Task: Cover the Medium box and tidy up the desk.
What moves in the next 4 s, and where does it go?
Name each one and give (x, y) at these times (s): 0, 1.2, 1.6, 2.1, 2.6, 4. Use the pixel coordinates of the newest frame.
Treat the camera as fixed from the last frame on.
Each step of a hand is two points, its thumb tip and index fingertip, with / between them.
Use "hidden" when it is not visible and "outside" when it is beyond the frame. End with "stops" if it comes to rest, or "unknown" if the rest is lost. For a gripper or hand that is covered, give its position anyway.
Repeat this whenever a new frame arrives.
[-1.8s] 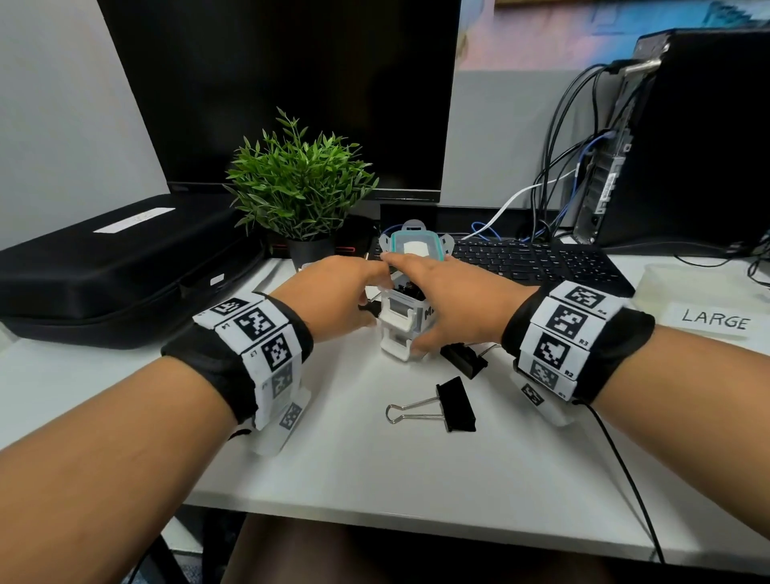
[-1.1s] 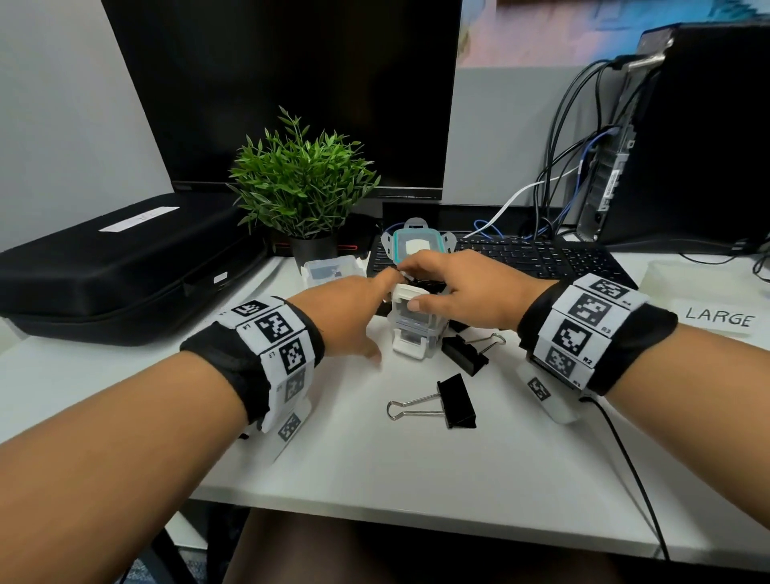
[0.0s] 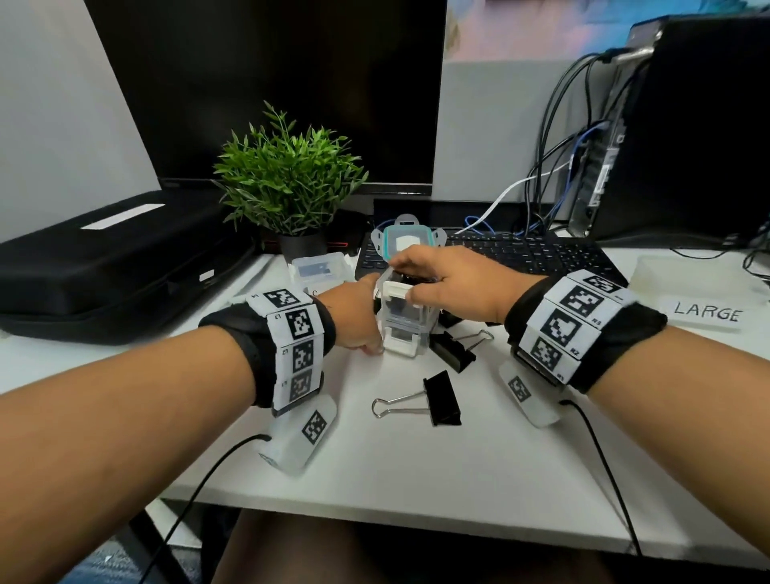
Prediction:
stacked clear boxes labeled Medium: (405, 318) (404, 315) (409, 314) (403, 322) (384, 323) (325, 296)
left hand: (377, 352)/(384, 288) (400, 316)/(376, 274) (403, 311)/(379, 278) (401, 327)/(396, 267) (390, 308)/(385, 264) (281, 278)/(294, 239)
right hand: (405, 294)/(387, 262) (407, 297)/(388, 267) (409, 296)/(392, 258) (403, 324)/(389, 240) (432, 276)/(400, 254) (444, 300)/(429, 296)

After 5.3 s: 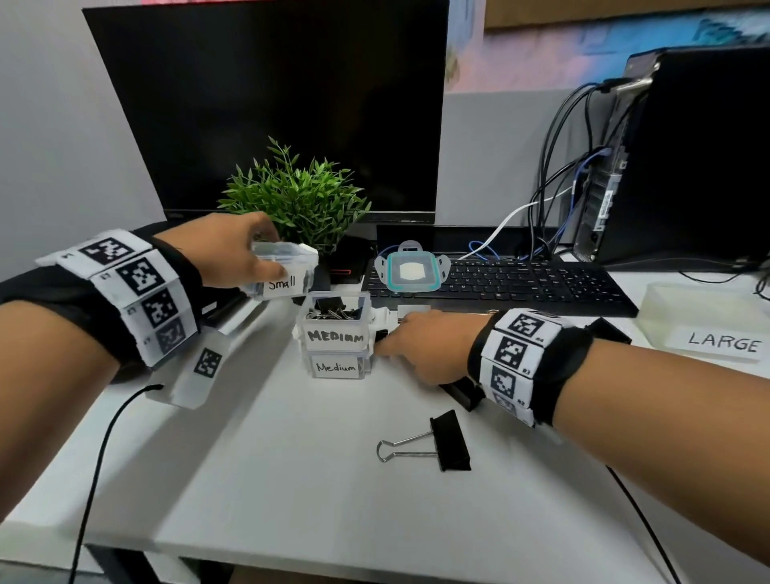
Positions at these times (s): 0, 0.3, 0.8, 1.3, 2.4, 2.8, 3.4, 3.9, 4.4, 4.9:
clear box labeled Small: (282, 275) (284, 255) (395, 288) (417, 371) (415, 375) stops
clear plastic lid: (284, 250) (285, 227) (395, 261) (420, 347) (414, 348) (416, 349) (413, 352) (418, 352) (410, 325) (407, 312)
left hand: (288, 269)/(278, 240) (289, 249)/(279, 218) (400, 287)/(392, 244) (417, 379)/(406, 334) (367, 347)/(383, 364) (383, 343)/(398, 333) (365, 352)/(389, 340) (416, 391)/(421, 318) (409, 363)/(409, 300) (410, 348)/(403, 288)
right hand: (421, 362)/(370, 354) (427, 354)/(365, 349) (453, 359)/(411, 347) (462, 316)/(450, 333) (444, 334)/(444, 358) (460, 349)/(435, 361) (466, 357)/(446, 370) (477, 322)/(462, 313) (469, 324)/(476, 329) (473, 313)/(464, 317)

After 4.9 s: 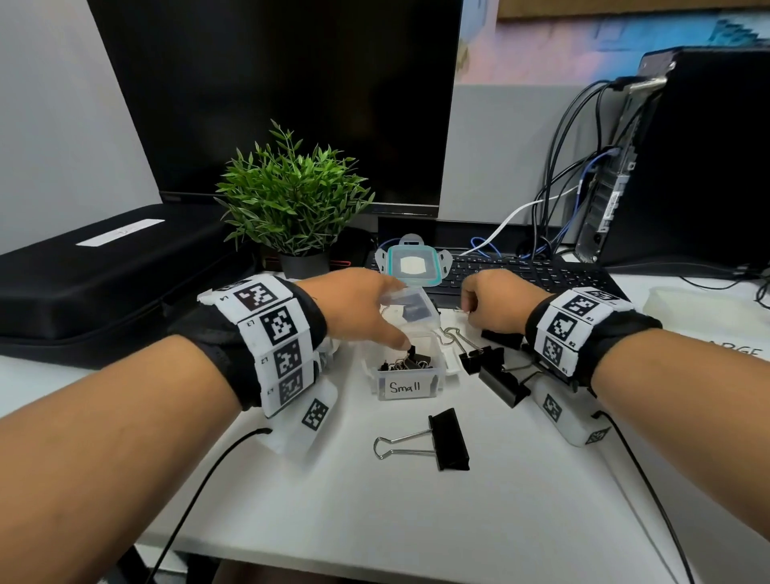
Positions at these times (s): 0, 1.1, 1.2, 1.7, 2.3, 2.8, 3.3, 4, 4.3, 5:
stacked clear boxes labeled Medium: (305, 302) (305, 302) (305, 302) (305, 302) (305, 302) (305, 302) (305, 302) (305, 302) (305, 302) (305, 339)
clear box labeled Small: (409, 373) (409, 373) (409, 373) (409, 371) (404, 363) (403, 363) (422, 364) (423, 358) (424, 362) (421, 367)
clear plastic lid: (409, 307) (416, 344) (414, 343) (413, 344) (409, 339) (410, 338) (430, 336) (427, 333) (424, 336) (420, 343)
left hand: (412, 344)/(405, 282) (417, 381)/(410, 320) (417, 384)/(408, 328) (411, 380)/(411, 318) (391, 353)/(403, 332) (377, 355)/(409, 326) (426, 351)/(417, 322) (385, 364)/(418, 319) (400, 347)/(416, 331) (336, 270)/(361, 267)
right hand: (475, 311)/(465, 314) (441, 314)/(422, 322) (432, 325)/(418, 326) (424, 366)/(410, 333) (443, 377)/(405, 318) (428, 359)/(418, 325) (423, 366)/(407, 315) (449, 348)/(408, 315) (448, 350)/(402, 314) (444, 376)/(407, 325)

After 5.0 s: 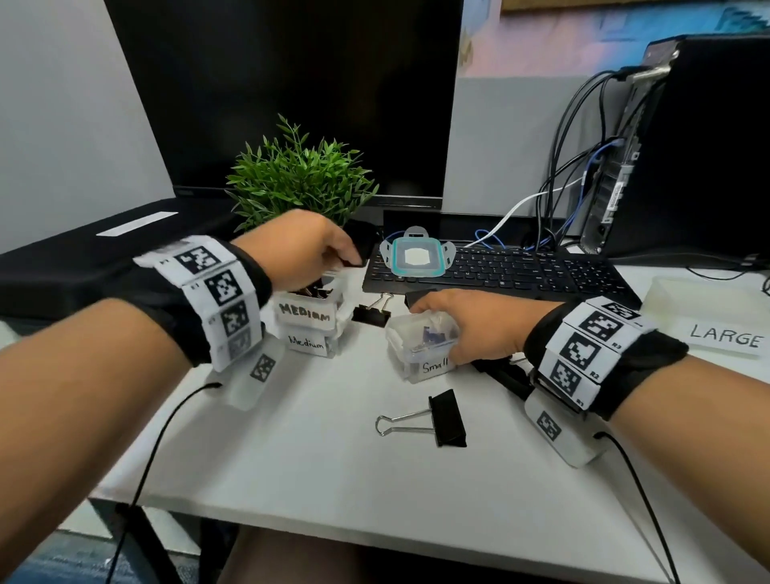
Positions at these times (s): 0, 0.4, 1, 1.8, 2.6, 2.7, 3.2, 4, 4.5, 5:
stacked clear boxes labeled Medium: (310, 318) (311, 316) (366, 335) (394, 336) (386, 325) (387, 326) (396, 323) (400, 325) stops
clear box labeled Small: (423, 352) (413, 303) (371, 267) (396, 281) (386, 273) (386, 272) (392, 273) (401, 275) (400, 277) (410, 274)
clear plastic lid: (422, 329) (414, 280) (374, 242) (397, 255) (387, 248) (385, 247) (391, 248) (401, 253) (400, 254) (408, 250)
left hand: (341, 257)/(365, 255) (304, 275)/(314, 273) (326, 290)/(339, 275) (373, 322)/(388, 252) (371, 324)/(368, 289) (353, 328)/(366, 299) (342, 327)/(356, 316) (386, 300)/(393, 236) (392, 294)/(390, 236) (407, 277)/(391, 241)
right hand: (446, 360)/(410, 312) (416, 306)/(417, 269) (370, 264)/(365, 228) (405, 290)/(385, 245) (394, 290)/(377, 247) (393, 291)/(376, 248) (435, 259)/(392, 243) (432, 286)/(397, 250) (429, 281)/(396, 247) (446, 274)/(408, 251)

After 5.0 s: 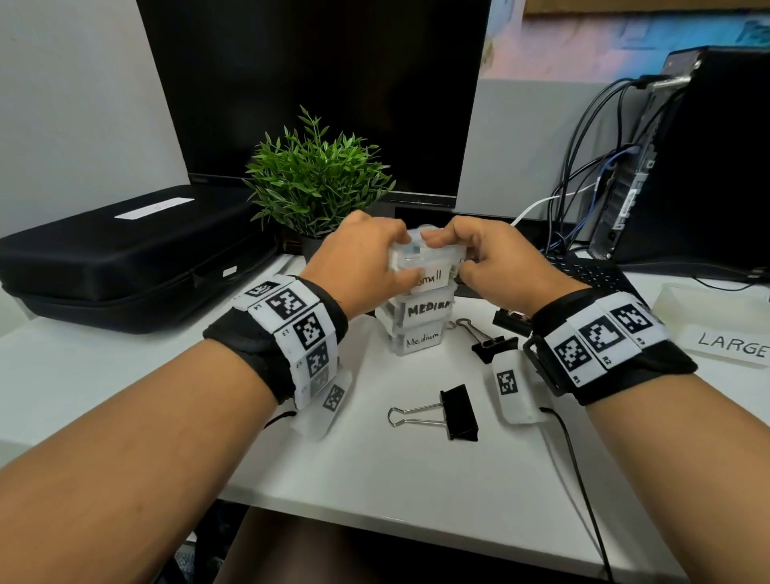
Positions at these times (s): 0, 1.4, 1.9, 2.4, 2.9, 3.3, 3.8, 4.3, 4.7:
stacked clear boxes labeled Medium: (419, 320) (394, 317) (390, 316) (391, 320) (393, 315) (382, 323) (354, 298) (358, 292) (341, 300)
clear box labeled Small: (426, 269) (394, 268) (391, 268) (397, 266) (396, 267) (389, 270) (346, 248) (342, 246) (352, 252)
clear plastic lid: (425, 244) (393, 238) (390, 237) (398, 237) (398, 239) (392, 245) (347, 221) (343, 218) (356, 227)
left hand: (423, 271)/(407, 235) (379, 328)/(392, 234) (375, 323)/(388, 231) (402, 290)/(389, 239) (382, 296)/(387, 240) (384, 268)/(382, 235) (324, 242)/(327, 228) (307, 227)/(315, 228) (328, 234)/(330, 224)
right hand: (461, 270)/(425, 246) (417, 334)/(386, 234) (404, 322)/(383, 236) (410, 287)/(395, 240) (418, 276)/(395, 235) (452, 287)/(410, 223) (464, 334)/(446, 314) (464, 343)/(448, 322) (435, 388)/(423, 360)

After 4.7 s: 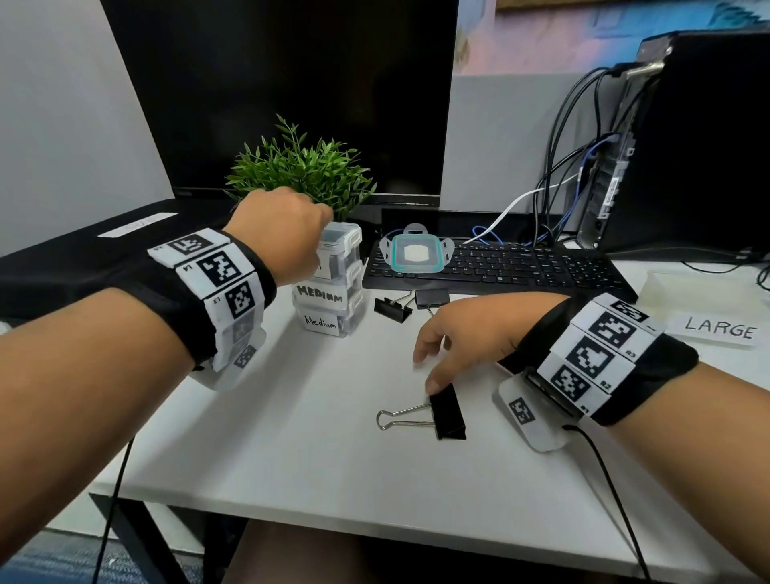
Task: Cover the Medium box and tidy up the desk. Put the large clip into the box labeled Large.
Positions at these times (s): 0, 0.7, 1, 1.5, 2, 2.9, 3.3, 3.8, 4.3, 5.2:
stacked clear boxes labeled Medium: (327, 306) (319, 291) stops
clear box labeled Small: (336, 258) (307, 253) stops
clear plastic lid: (339, 232) (306, 231) stops
translucent box labeled Large: (705, 311) (705, 311) (705, 311) (655, 303) (616, 295) (556, 316) (547, 313) (544, 313) (538, 313) (523, 314)
large black binder clip: (440, 414) (468, 404) (469, 400) (465, 397) (470, 365) (443, 367) (443, 367) hidden hidden hidden
left hand: (309, 242)/(309, 231) (376, 247)/(377, 215) (441, 301)/(445, 275) (460, 402)/(454, 322) (468, 367)/(461, 307) (480, 321)/(476, 297) (494, 336)/(486, 300) (473, 327)/(473, 321) (469, 331)/(452, 312) (534, 298)/(534, 295)
right hand: (422, 389)/(411, 361) (456, 402)/(434, 378) (466, 384)/(457, 366) (646, 326)/(651, 282) (607, 319)/(598, 286) (547, 281)/(534, 253) (551, 337)/(546, 269) (549, 343)/(546, 269) (546, 344)/(544, 270) (552, 348)/(551, 255)

